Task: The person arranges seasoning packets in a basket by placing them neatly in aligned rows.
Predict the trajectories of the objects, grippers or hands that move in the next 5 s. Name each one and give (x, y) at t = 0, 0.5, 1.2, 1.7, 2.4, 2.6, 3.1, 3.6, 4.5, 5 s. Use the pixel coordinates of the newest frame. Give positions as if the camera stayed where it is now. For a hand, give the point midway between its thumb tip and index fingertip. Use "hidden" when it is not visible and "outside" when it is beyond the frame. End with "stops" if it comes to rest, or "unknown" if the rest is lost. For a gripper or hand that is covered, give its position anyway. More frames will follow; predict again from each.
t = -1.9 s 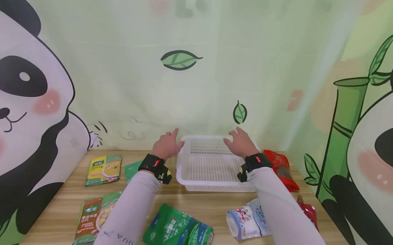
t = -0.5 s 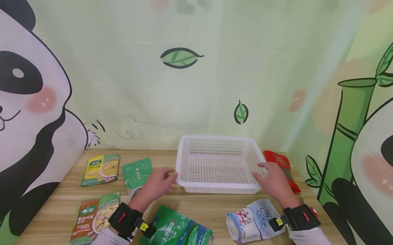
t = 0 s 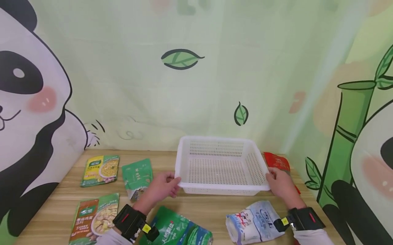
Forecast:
white plastic basket: (221, 167) (219, 166) (209, 167) (203, 166) stops
left hand: (180, 175) (179, 176) (168, 176) (163, 176) (160, 176) (160, 176) (158, 173) (163, 167) (182, 184) (184, 184)
right hand: (258, 167) (256, 171) (246, 170) (241, 169) stops

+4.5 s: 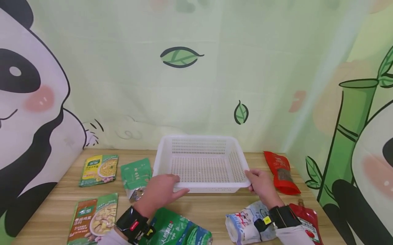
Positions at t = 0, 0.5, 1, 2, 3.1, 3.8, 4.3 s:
right hand: (239, 167) (239, 168) (238, 168) (267, 167) (272, 173) stops

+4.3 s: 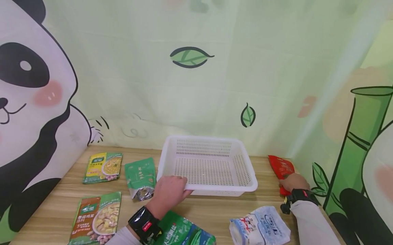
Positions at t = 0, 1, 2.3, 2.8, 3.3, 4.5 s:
red dried chili pouch: (285, 175) (274, 168) (235, 174) (226, 174) (221, 175) (218, 176)
left hand: (186, 183) (186, 183) (187, 184) (205, 180) (220, 174) (224, 171)
right hand: (278, 178) (268, 172) (234, 180) (226, 181) (223, 183) (219, 186)

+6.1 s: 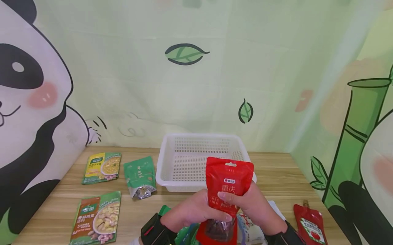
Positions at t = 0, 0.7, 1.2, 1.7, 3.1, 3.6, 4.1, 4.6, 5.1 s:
red dried chili pouch: (224, 200) (227, 196) (232, 192) (233, 190) (233, 154) (236, 146) (238, 146) (236, 148) (233, 150)
left hand: (228, 196) (222, 197) (199, 175) (190, 183) (188, 181) stops
right hand: (218, 177) (221, 172) (227, 168) (229, 165) (235, 136) (238, 134) (236, 137) (233, 140) (229, 144)

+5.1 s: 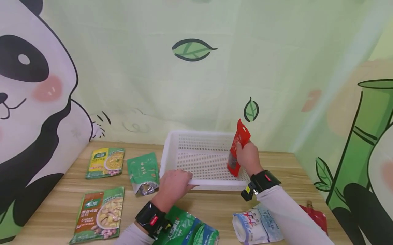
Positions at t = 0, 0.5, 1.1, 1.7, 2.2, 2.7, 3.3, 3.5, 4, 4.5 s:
right hand: (234, 143) (231, 146) (231, 145) (239, 145) (240, 161) (229, 214) (240, 219) (239, 220) (242, 221) (245, 220)

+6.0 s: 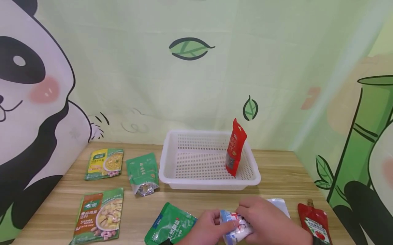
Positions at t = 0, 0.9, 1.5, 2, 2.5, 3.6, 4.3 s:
white and blue salt pouch: (255, 220) (251, 213) (242, 195) (240, 191) (247, 196) (250, 197) (250, 195)
left hand: (231, 213) (227, 207) (220, 197) (218, 195) (223, 199) (227, 202) (227, 200)
right hand: (231, 224) (226, 212) (235, 193) (259, 184) (248, 181) stops

